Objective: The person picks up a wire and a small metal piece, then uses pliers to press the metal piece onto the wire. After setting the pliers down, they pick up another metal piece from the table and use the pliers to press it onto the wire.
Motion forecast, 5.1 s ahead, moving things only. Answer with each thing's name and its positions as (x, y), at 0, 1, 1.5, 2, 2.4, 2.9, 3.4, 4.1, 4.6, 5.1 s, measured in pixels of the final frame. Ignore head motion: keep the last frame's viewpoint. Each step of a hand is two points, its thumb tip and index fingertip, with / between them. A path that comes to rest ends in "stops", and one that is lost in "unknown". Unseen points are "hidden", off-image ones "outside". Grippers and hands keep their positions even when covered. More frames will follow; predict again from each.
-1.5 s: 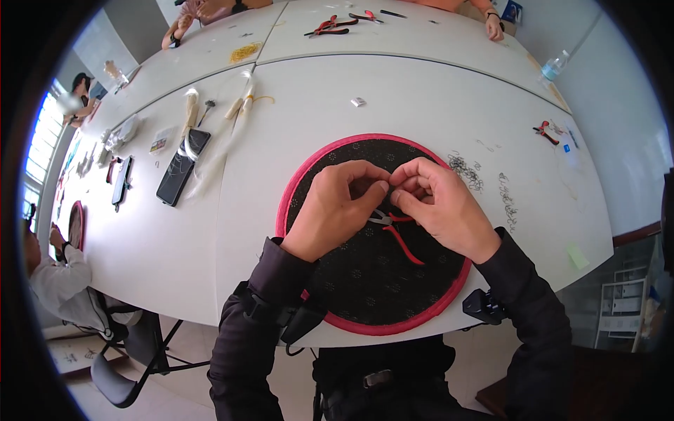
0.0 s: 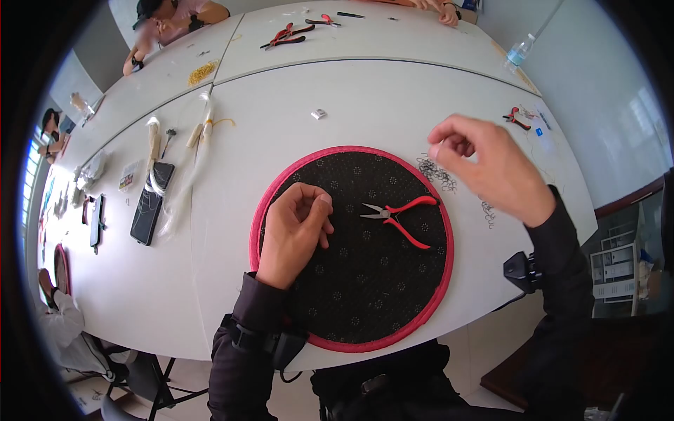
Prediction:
thin clear wire: hidden hidden hidden (373, 222) (401, 234) (429, 247) (425, 232) (418, 210) (423, 205) (429, 199)
left hand: (328, 198)/(329, 204) (317, 188)/(312, 199) (310, 184)/(320, 185) (249, 157)/(281, 172) (434, 252)/(424, 268) (425, 265)/(416, 279) (423, 241)/(424, 262) (371, 230)/(385, 202) (336, 186)/(370, 180) (390, 231)/(410, 199)
right hand: (437, 154)/(442, 147) (361, 105)/(372, 108) (333, 175)/(344, 173) (453, 257)/(453, 250) (481, 274)/(475, 250) (443, 228)/(427, 236) (430, 276)/(411, 273) (450, 227)/(441, 238) (381, 233)/(387, 228) (458, 191)/(453, 192)

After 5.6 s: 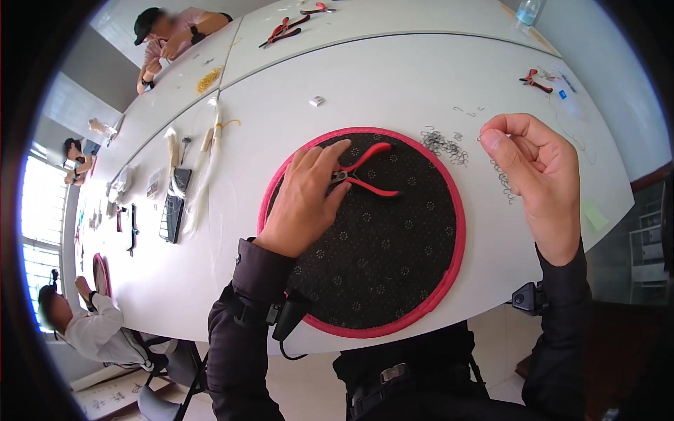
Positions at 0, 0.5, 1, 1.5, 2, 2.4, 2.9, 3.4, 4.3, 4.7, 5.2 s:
thin clear wire: (397, 159) (381, 144) (352, 175) (364, 156) (375, 153) (366, 164) hidden hidden hidden hidden hidden
small metal hook: (479, 138) (376, 184) (364, 188) (364, 189) (365, 190) (360, 198) (362, 196) (363, 193) hidden hidden hidden
left hand: (344, 186)/(348, 142) (370, 192)/(369, 182) (358, 195)/(358, 200) (367, 195)/(366, 189) (357, 192)/(356, 194) (351, 188)/(353, 191) (359, 195)/(362, 195) (354, 189)/(359, 193) (350, 185)/(354, 189) (364, 208)/(363, 205) (362, 214)/(361, 221)
right hand: (491, 134)/(485, 136) (385, 178)/(384, 182) (371, 185)/(371, 190) (373, 186)/(370, 203) (373, 186)/(372, 198) (374, 202)/(378, 201) (377, 194)/(378, 195) (371, 193)/(377, 215) (376, 190)/(380, 181) (380, 199)/(374, 188) (372, 211)/(371, 202)

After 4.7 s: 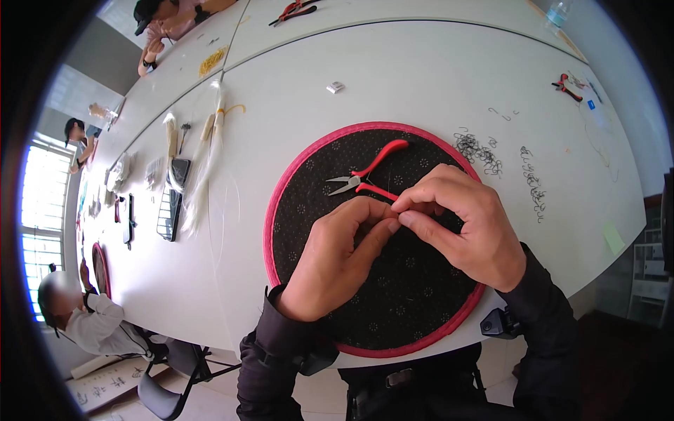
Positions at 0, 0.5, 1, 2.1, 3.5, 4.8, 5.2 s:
thin clear wire: hidden hidden hidden (395, 223) (384, 251) (379, 304) (381, 284)
left hand: (391, 226)/(390, 221) (390, 235)/(387, 240) (389, 229)/(386, 237) (388, 227)/(382, 234) (258, 258)/(267, 258) (191, 313)/(201, 312) (249, 312)/(257, 312)
right hand: (413, 220)/(408, 207) (403, 234)/(403, 224) (408, 230)/(400, 213) (411, 217)/(414, 209) (465, 248)/(469, 243) (615, 234)/(609, 238) (554, 221)/(537, 243)

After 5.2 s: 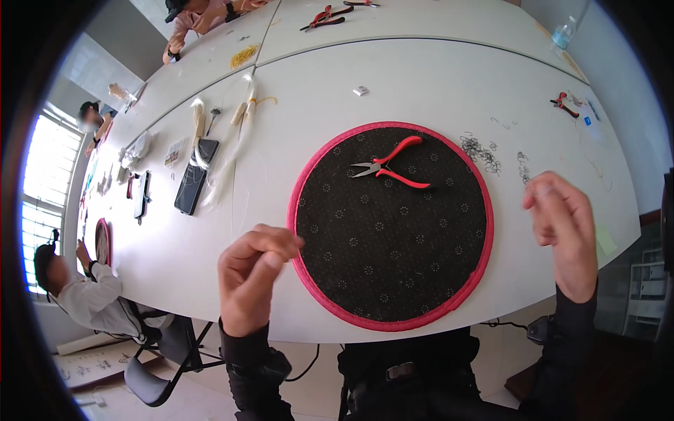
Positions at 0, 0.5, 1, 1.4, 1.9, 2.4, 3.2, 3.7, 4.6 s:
thin clear wire: (405, 227) (418, 190) (412, 187) (407, 190) (402, 164) (384, 176) (371, 170) (368, 171) (391, 156)
small metal hook: hidden (403, 205) (395, 191) (402, 194) (373, 178) (374, 177) hidden hidden hidden
left hand: (280, 260)/(286, 262) (394, 217)/(393, 215) (385, 195)/(385, 195) (390, 198)/(392, 197) (364, 176)/(365, 182) (366, 181)/(364, 181) (359, 175)/(358, 176) (357, 176)/(353, 175) (358, 181)/(355, 177)
right hand: (539, 187)/(528, 208) (449, 203)/(450, 220) (448, 214)/(445, 213) (417, 203)/(411, 174) (447, 156)/(445, 153) (403, 174)/(406, 164) (388, 176)/(388, 165) (387, 175)/(382, 170) (414, 155)/(417, 151)

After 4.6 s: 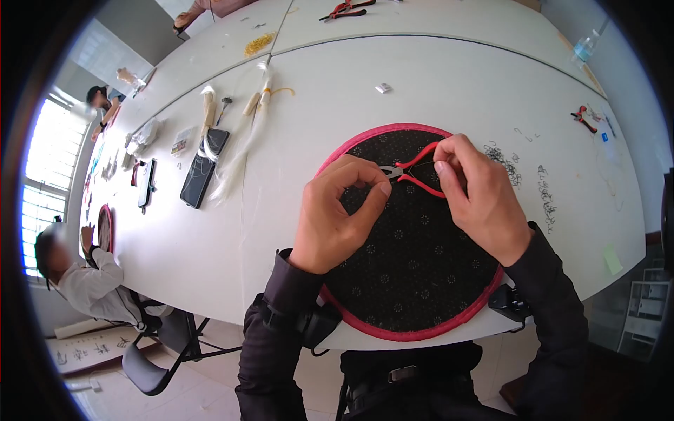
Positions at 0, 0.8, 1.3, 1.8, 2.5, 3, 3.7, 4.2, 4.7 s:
thin clear wire: (419, 165) (424, 203) (424, 205) (424, 206) (423, 209) (421, 215) stops
left hand: (383, 189)/(380, 184) (406, 212)/(406, 203) unknown
right hand: (443, 166)/(447, 162) (442, 204)/(446, 197) (443, 208)/(445, 200) (440, 210)/(444, 202) (440, 212)/(444, 206) (435, 217)/(438, 216) (437, 213)/(437, 212) (431, 211)/(432, 218) (430, 212)/(432, 218)

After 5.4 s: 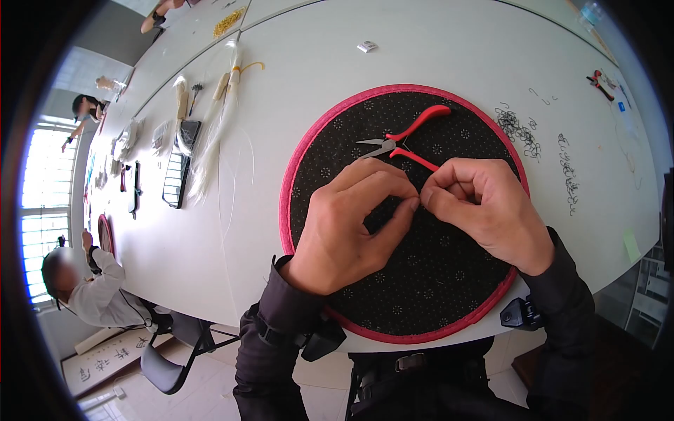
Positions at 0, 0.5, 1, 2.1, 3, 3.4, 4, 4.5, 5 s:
thin clear wire: (420, 201) (427, 194) (435, 200) (430, 197) (422, 191) (430, 195) (414, 190) (433, 195) (416, 195)
left hand: (403, 204)/(406, 196) (403, 204)/(404, 197) (410, 205)/(412, 202) (414, 210)/(416, 202) (406, 199)/(408, 188) (416, 210)/(421, 202) (396, 185)/(396, 176) (418, 212)/(423, 204) (398, 187)/(398, 179)
right hand: (430, 195)/(431, 202) (445, 192)/(445, 190) (447, 182)/(446, 184) (435, 187)/(434, 187) (439, 191)/(437, 186) (437, 183)/(439, 185) (436, 206)/(435, 199) (441, 181)/(443, 183) (435, 211)/(441, 204)

